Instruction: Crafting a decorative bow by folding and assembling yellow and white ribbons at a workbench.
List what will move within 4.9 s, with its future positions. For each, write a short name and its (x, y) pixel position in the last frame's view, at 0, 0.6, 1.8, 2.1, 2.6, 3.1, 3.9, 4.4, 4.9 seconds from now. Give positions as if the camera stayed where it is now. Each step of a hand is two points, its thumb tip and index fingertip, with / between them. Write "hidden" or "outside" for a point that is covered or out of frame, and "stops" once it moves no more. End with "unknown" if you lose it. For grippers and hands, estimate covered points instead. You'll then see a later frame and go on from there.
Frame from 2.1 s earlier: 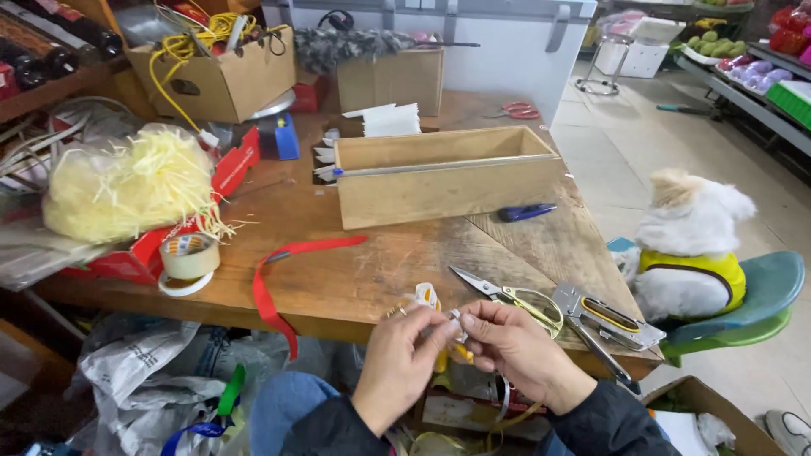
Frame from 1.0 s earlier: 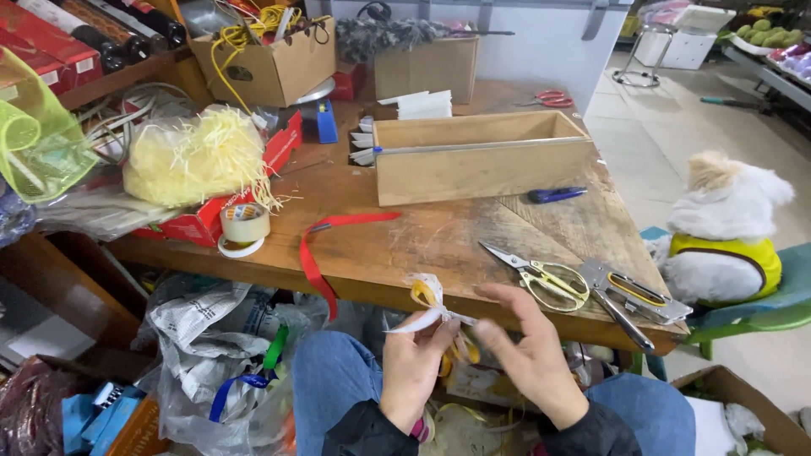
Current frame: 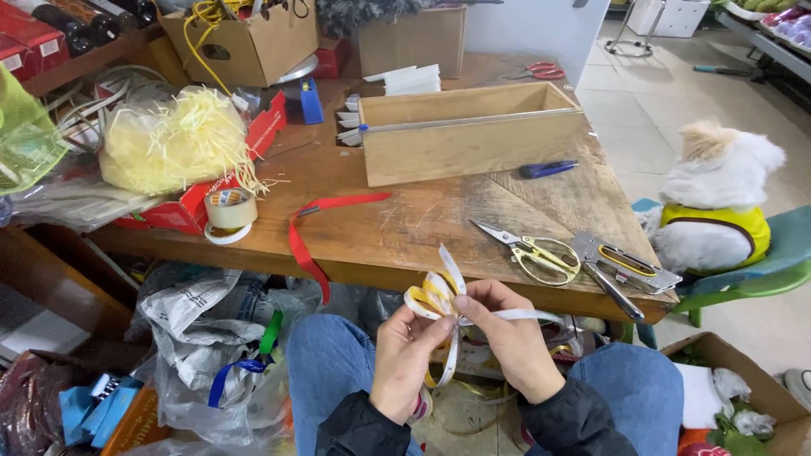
yellow and white ribbon bow: (444, 308) (457, 318) (449, 319) (432, 311) (456, 328) (478, 325) (462, 340) (460, 336) (446, 345)
left hand: (451, 318)/(447, 303) (447, 322)/(430, 299) (441, 324)/(431, 310) (430, 319)/(418, 304) (435, 321)/(424, 307) (440, 324)/(437, 318) (459, 350)/(456, 333) (458, 348)/(449, 337) (445, 348)/(444, 330)
right hand: (461, 300)/(459, 302) (478, 294)/(484, 270) (471, 336)/(469, 308) (466, 364)/(462, 335) (464, 332)/(454, 318) (479, 325)/(474, 310) (472, 339)/(462, 324) (469, 341)/(462, 318) (509, 313)/(490, 304)

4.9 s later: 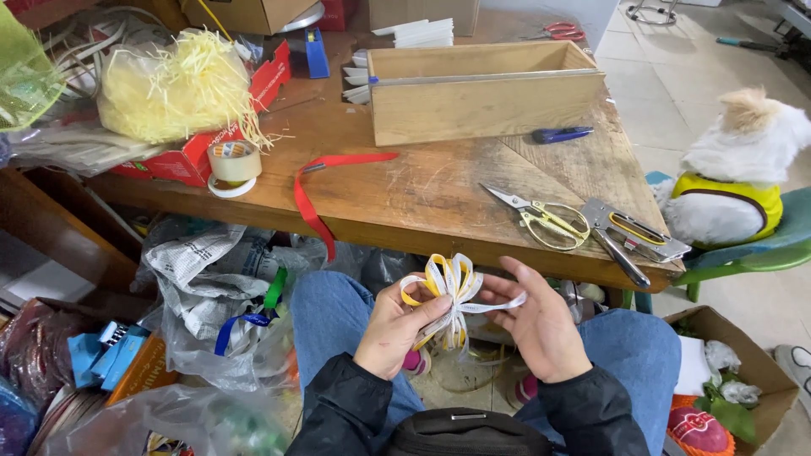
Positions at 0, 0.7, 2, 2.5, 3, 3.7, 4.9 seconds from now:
yellow and white ribbon bow: (451, 299) (442, 299) (462, 328) (448, 316) (462, 310) (453, 325) (452, 317)
left hand: (450, 302)/(449, 285) (433, 281)/(433, 283) (447, 298)/(447, 300) (432, 283)/(432, 289) (420, 283)/(428, 280) (438, 297)/(425, 289) (411, 277)/(413, 292)
right hand: (516, 269)/(497, 261) (493, 287)/(489, 284) (476, 292)/(472, 288) (478, 304)/(474, 272) (468, 298)/(471, 269) (466, 303)/(457, 305) (478, 294)/(471, 298)

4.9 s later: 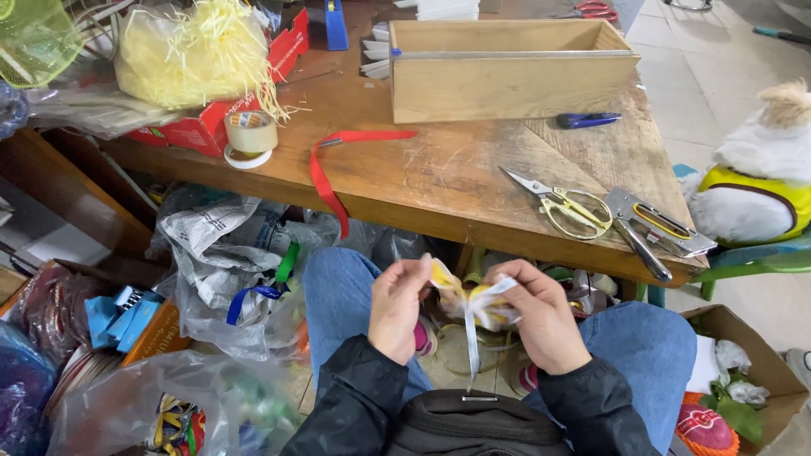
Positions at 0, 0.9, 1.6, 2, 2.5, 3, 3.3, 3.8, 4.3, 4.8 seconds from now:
yellow and white ribbon bow: (469, 301) (465, 316) (467, 288) (480, 310) (456, 290) (456, 285) (435, 286) (448, 288) (440, 284) (447, 289)
left hand: (428, 258)/(429, 274) (470, 279)/(462, 283) (427, 256)/(426, 269) (475, 302)/(463, 277) (469, 287)/(456, 273) (465, 286)/(447, 267) (434, 265)/(417, 262) (448, 283)/(438, 278) (438, 275)/(432, 275) (440, 288)/(434, 282)
right hand: (497, 280)/(489, 283) (476, 292)/(466, 279) (499, 278)/(494, 269) (497, 275)/(487, 270) (492, 281)/(485, 254) (493, 278)/(494, 254) (480, 299)/(483, 280) (461, 323)/(465, 313) (460, 331)/(459, 314) (501, 300)/(489, 304)

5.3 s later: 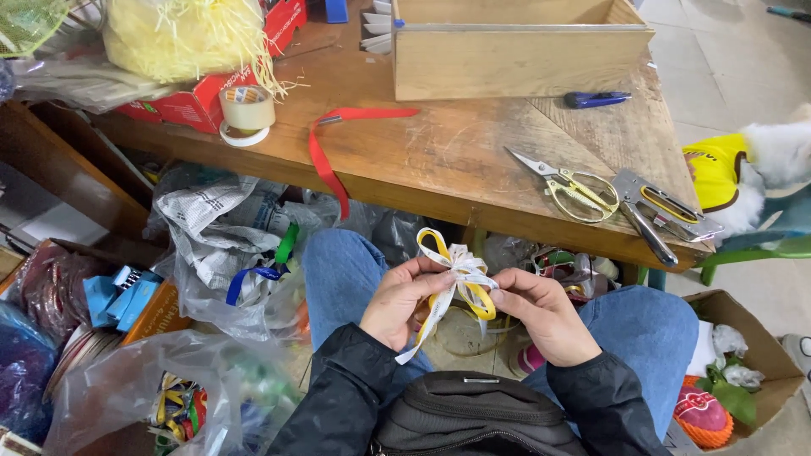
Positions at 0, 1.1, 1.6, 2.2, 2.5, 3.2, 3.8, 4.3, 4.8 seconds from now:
yellow and white ribbon bow: (456, 276) (455, 263) (461, 291) (463, 296) (485, 298) (462, 283) (468, 288) (470, 279) (462, 267)
left hand: (456, 276)/(448, 268) (465, 285)/(448, 257) (464, 284)/(455, 263) (470, 307)/(458, 271) (464, 300)/(458, 267) (466, 278)/(451, 256) (464, 293)/(460, 270) (450, 268)/(461, 247) (477, 279)/(463, 271)
right hand: (492, 294)/(487, 302) (466, 310)/(471, 308) (485, 293)/(482, 299) (496, 289)/(481, 292) (529, 277)/(515, 261) (485, 314)/(482, 274) (519, 281)/(510, 263) (488, 288)/(488, 293) (478, 293)/(484, 279)

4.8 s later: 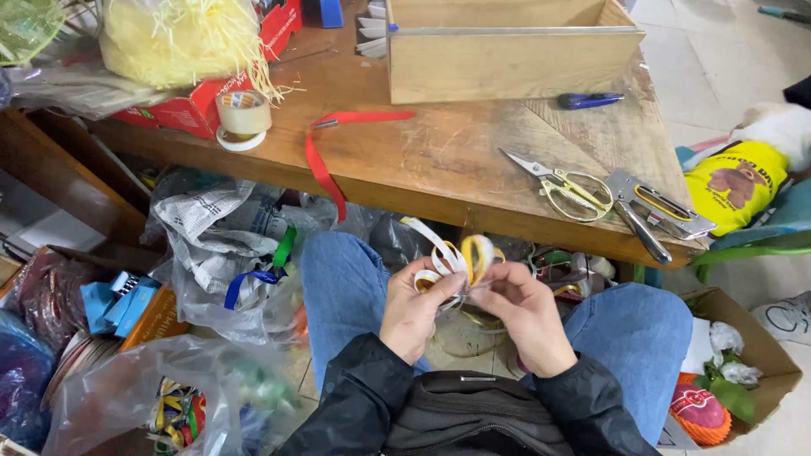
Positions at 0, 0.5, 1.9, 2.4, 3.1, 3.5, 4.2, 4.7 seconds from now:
yellow and white ribbon bow: (456, 266) (467, 282) (467, 270) (466, 276) (477, 304) (474, 309) (469, 295) (454, 282)
left hand: (471, 277)/(457, 270) (491, 300)/(474, 285) (484, 297)/(470, 293) (477, 280)/(470, 291) (483, 283)/(483, 293) (480, 283)/(475, 283) (433, 256)/(435, 265) (442, 261)/(436, 255)
right hand: (472, 291)/(478, 277) (492, 268)/(491, 277) (475, 277)/(494, 229) (493, 275)/(500, 237) (489, 277)/(480, 264) (492, 275)/(490, 268) (516, 259)/(515, 256) (508, 264)/(521, 229)

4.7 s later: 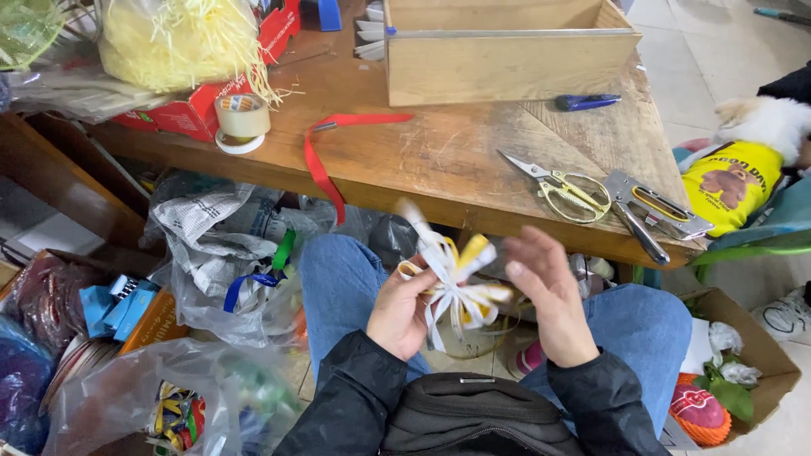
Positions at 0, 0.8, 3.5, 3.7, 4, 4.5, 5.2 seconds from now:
yellow and white ribbon bow: (454, 284) (212, 272) (189, 395) (189, 395) (189, 395) hidden hidden
loose yellow and white ribbon strands: hidden hidden (480, 310) (507, 298) (526, 289) (535, 288) (501, 249)
left hand: (441, 263)/(436, 256) (210, 288)/(193, 280) unknown
right hand: (507, 266)/(520, 230) (497, 268)/(490, 253) (483, 306)/(481, 300) (487, 303)/(486, 298) (516, 292)/(518, 291) (520, 280)/(529, 286) (487, 253)/(486, 257)

